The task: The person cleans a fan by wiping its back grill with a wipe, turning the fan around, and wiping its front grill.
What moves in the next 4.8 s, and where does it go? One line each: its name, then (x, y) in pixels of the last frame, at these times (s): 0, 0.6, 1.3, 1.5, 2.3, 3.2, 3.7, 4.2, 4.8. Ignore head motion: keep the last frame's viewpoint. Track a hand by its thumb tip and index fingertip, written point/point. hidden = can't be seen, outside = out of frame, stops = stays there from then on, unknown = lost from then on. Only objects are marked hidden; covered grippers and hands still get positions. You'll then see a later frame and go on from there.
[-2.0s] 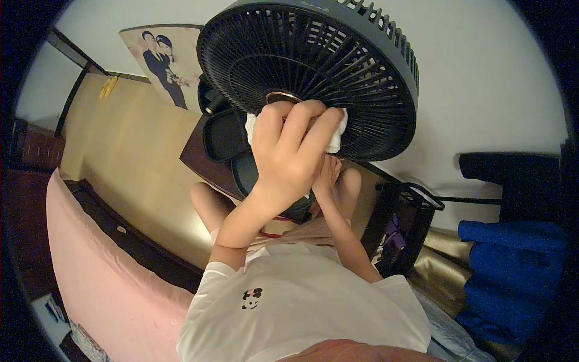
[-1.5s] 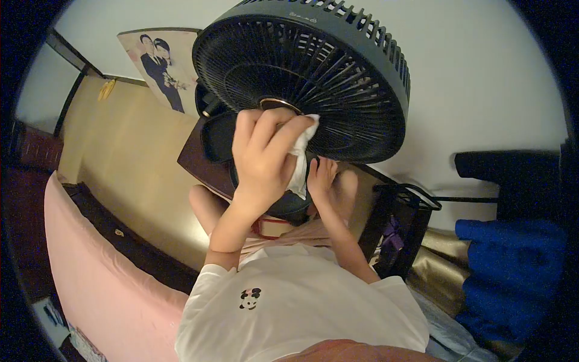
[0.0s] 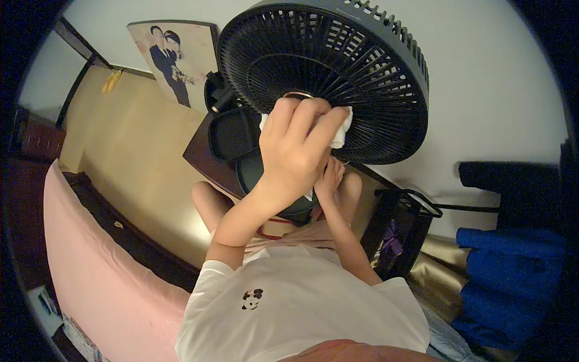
crumpled white wipe: (321, 127) (296, 140) (337, 124) (328, 124) (308, 132) (320, 117) (298, 134) (323, 118) (315, 122)
left hand: (324, 129)/(343, 110) (302, 146)/(313, 120) (345, 124)/(360, 106) (338, 125)/(355, 107) (313, 135)/(324, 112) (327, 118)/(348, 99) (298, 143)/(313, 119) (328, 123)/(348, 101) (317, 126)/(330, 103)

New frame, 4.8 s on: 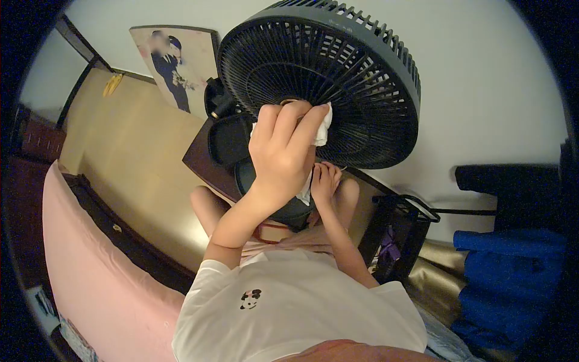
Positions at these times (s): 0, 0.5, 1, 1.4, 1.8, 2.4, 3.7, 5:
crumpled white wipe: (308, 125) (270, 147) (296, 144) (312, 126) (312, 116) (297, 129) (286, 213) (293, 226)
left hand: (309, 129)/(322, 107) (279, 149)/(282, 123) (308, 154)/(311, 127) (327, 126)/(331, 103) (330, 115)/(333, 96) (314, 133)/(318, 109) (284, 201)/(289, 194) (289, 216)/(287, 212)
right hand: (316, 169)/(318, 165) (318, 169)/(319, 166) (318, 173)/(322, 162) (321, 171)/(327, 163) (319, 171)/(325, 165) (319, 170)/(325, 167) (309, 212)/(313, 199) (299, 221)/(296, 210)

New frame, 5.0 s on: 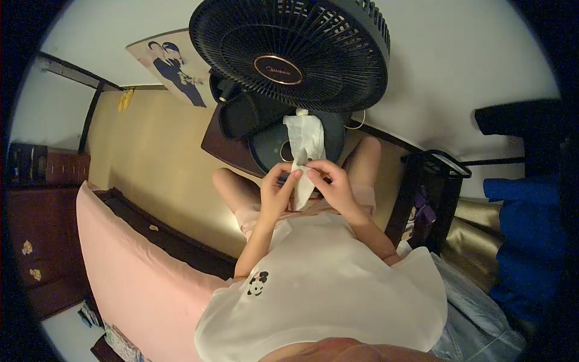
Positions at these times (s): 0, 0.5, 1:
crumpled white wipe: (303, 183) (300, 188) (366, 147)
left hand: (297, 173)/(296, 170) (305, 181)/(304, 175) (186, 75)/(170, 59)
right hand: (307, 176)/(304, 167) (307, 183)/(306, 169) (375, 128)/(378, 117)

